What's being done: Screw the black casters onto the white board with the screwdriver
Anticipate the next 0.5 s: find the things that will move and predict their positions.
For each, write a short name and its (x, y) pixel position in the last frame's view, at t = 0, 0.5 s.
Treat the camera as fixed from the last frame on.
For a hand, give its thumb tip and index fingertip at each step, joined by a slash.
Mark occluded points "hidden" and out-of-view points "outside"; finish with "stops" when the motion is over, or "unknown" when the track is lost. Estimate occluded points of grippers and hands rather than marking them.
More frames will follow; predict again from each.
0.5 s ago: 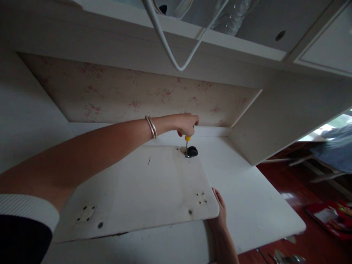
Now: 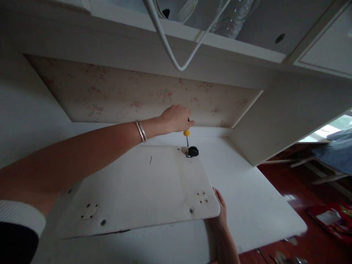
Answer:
yellow and black screwdriver: (186, 132) (136, 145)
left hand: (192, 123)/(185, 121) (131, 147)/(132, 140)
right hand: (212, 191)/(210, 190) (230, 196)/(227, 197)

